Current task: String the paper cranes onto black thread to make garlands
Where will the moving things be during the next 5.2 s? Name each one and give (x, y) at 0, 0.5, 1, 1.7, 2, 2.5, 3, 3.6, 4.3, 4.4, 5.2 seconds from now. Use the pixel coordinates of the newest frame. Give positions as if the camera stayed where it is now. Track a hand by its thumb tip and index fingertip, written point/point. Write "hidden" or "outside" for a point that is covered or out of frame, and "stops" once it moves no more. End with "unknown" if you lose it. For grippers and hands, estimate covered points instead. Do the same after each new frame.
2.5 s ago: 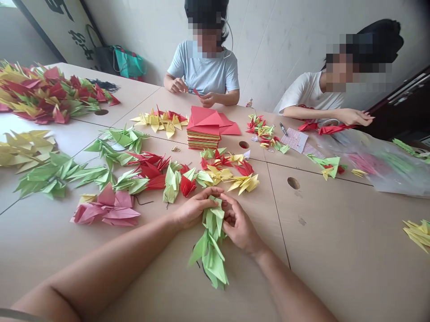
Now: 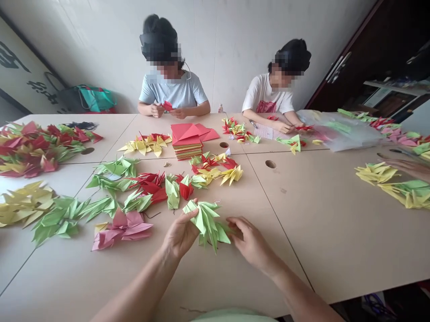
bunch of green paper cranes: (209, 224) (214, 220) (218, 222) (218, 225) (216, 223) (215, 222) (213, 225) (213, 235) stops
black thread: (216, 245) (217, 241) (246, 230) (240, 222) hidden hidden hidden hidden hidden hidden hidden
left hand: (199, 209)/(197, 200) (191, 213)/(192, 198) (204, 221)/(206, 219) (215, 225)/(212, 215) (214, 224)/(211, 212) (212, 223)/(212, 211) (208, 215)/(210, 227) (211, 216)/(214, 235) (211, 220)/(220, 234) (213, 226)/(222, 233) (225, 235)/(221, 233)
right hand: (230, 233)/(223, 221) (237, 219)/(238, 224) (241, 201)/(236, 206) (233, 208)/(237, 207) (232, 204)/(236, 213) (233, 202)/(235, 210) (232, 207)/(233, 211) (221, 221)/(223, 226) (220, 220)/(221, 227) stops

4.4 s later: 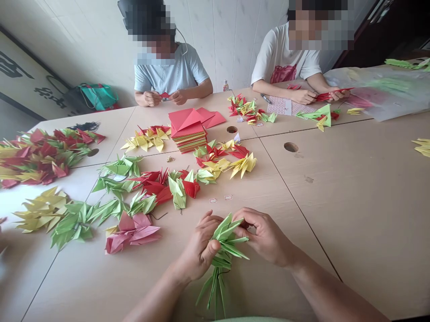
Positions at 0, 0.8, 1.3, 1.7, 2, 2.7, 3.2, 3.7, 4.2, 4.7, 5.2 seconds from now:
bunch of green paper cranes: (224, 249) (224, 248) (222, 246) (225, 242) (226, 235) (228, 231) (224, 232) (226, 231) (227, 225) stops
left hand: (221, 243)/(234, 241) (237, 250)/(233, 240) (226, 230)/(233, 237) (223, 227)/(229, 221) (231, 235)/(223, 208) (223, 228)/(218, 206) (218, 221)/(211, 204) (224, 234)/(221, 211) (217, 231)/(224, 210) stops
right hand: (231, 227)/(234, 234) (231, 228)/(230, 234) (237, 217)/(225, 223) (232, 218)/(230, 224) (244, 205)/(238, 207) (249, 199)/(243, 202) (243, 205)/(234, 202) (243, 203)/(234, 203) (249, 197)/(242, 198) (248, 201)/(245, 207) (245, 206)/(244, 211)

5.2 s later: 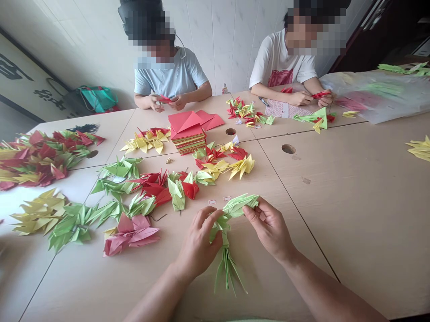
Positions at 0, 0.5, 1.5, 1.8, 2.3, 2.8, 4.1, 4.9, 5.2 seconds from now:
bunch of green paper cranes: (226, 225) (226, 225) (225, 245) (221, 241) (220, 245) (219, 245) (224, 242) (236, 212) (236, 212)
black thread: hidden hidden hidden (232, 216) (243, 205) (252, 202) (252, 205) hidden hidden
left hand: (214, 230)/(223, 213) (218, 228)/(220, 213) (224, 225)/(224, 211) (217, 220)/(218, 205) (217, 223)/(221, 212) (217, 226)/(221, 216) (220, 227)/(220, 209) (225, 226)/(216, 205) (223, 224)/(214, 216)
right hand: (243, 207)/(242, 211) (240, 206)/(237, 208) (229, 220)/(226, 222) (231, 219)/(232, 228) (249, 200)/(244, 211) (268, 187)/(267, 192) (227, 219)/(225, 220) (249, 196)/(242, 200) (247, 196)/(241, 200)

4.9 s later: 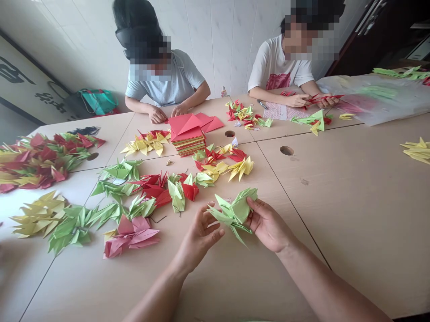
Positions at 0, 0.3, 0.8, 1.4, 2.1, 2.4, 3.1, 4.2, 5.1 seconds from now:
bunch of green paper cranes: (235, 213) (235, 213) (233, 213) (236, 211) (233, 217) (226, 224) (215, 233) (219, 246) (221, 236)
black thread: hidden hidden hidden hidden hidden hidden (231, 223) (244, 214) (246, 213)
left hand: (224, 226)/(216, 206) (223, 224)/(214, 217) (224, 225)/(223, 226) (219, 220)/(219, 224) (222, 226)/(214, 229) (229, 234)/(222, 211) (215, 220)/(216, 220) (223, 226)/(219, 236) (221, 227)/(221, 227)
right hand: (247, 196)/(241, 200) (246, 197)/(240, 201) (245, 199)/(239, 203) (247, 205)/(244, 206) (236, 212)/(231, 207) (228, 224)/(225, 223) (229, 222)/(229, 234) (259, 194)/(256, 200) (220, 235)/(218, 227)

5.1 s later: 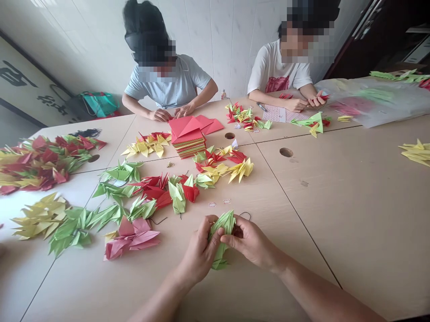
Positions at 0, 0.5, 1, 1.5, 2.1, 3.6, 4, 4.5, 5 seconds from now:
bunch of green paper cranes: (222, 237) (232, 218) (235, 210) (233, 213) (232, 211) (231, 218) (230, 221) (229, 220) (221, 248)
left hand: (221, 228)/(222, 229) (217, 226)/(220, 213) (220, 224)/(218, 215) (212, 217)/(217, 215) (206, 212)/(211, 204) (214, 216)/(220, 237) (219, 235)/(234, 229) (226, 231)/(226, 217) (229, 236)/(228, 215)
right hand: (221, 236)/(218, 228) (239, 206)/(238, 208) (245, 201)/(246, 204) (242, 209)/(242, 210) (241, 205)/(241, 204) (240, 206)/(234, 206) (237, 209)/(235, 209) (236, 216)/(232, 212) (225, 238)/(223, 235)

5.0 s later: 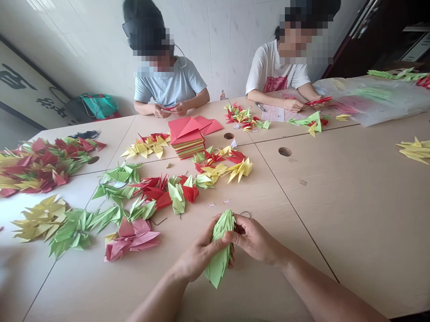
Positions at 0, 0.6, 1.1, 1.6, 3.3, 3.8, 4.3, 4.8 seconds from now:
bunch of green paper cranes: (220, 248) (215, 248) (214, 252) (217, 255) (213, 256) (208, 282) (215, 274) (302, 187)
black thread: (246, 213) (240, 217) (235, 221) (239, 219) (242, 230) (252, 229) (253, 222) (268, 212)
left hand: (228, 235)/(227, 215) (220, 222)/(224, 229) (221, 225)/(222, 233) (226, 231)/(223, 242) (224, 232)/(223, 236) (228, 246)/(233, 248) (230, 238)/(235, 248) (221, 222)/(229, 226)
right hand: (224, 237)/(222, 235) (228, 220)/(223, 223) (241, 208)/(243, 222) (249, 201)/(253, 212) (253, 239)/(251, 217) (214, 281)/(209, 269) (223, 270)/(221, 266) (304, 183)/(306, 191)

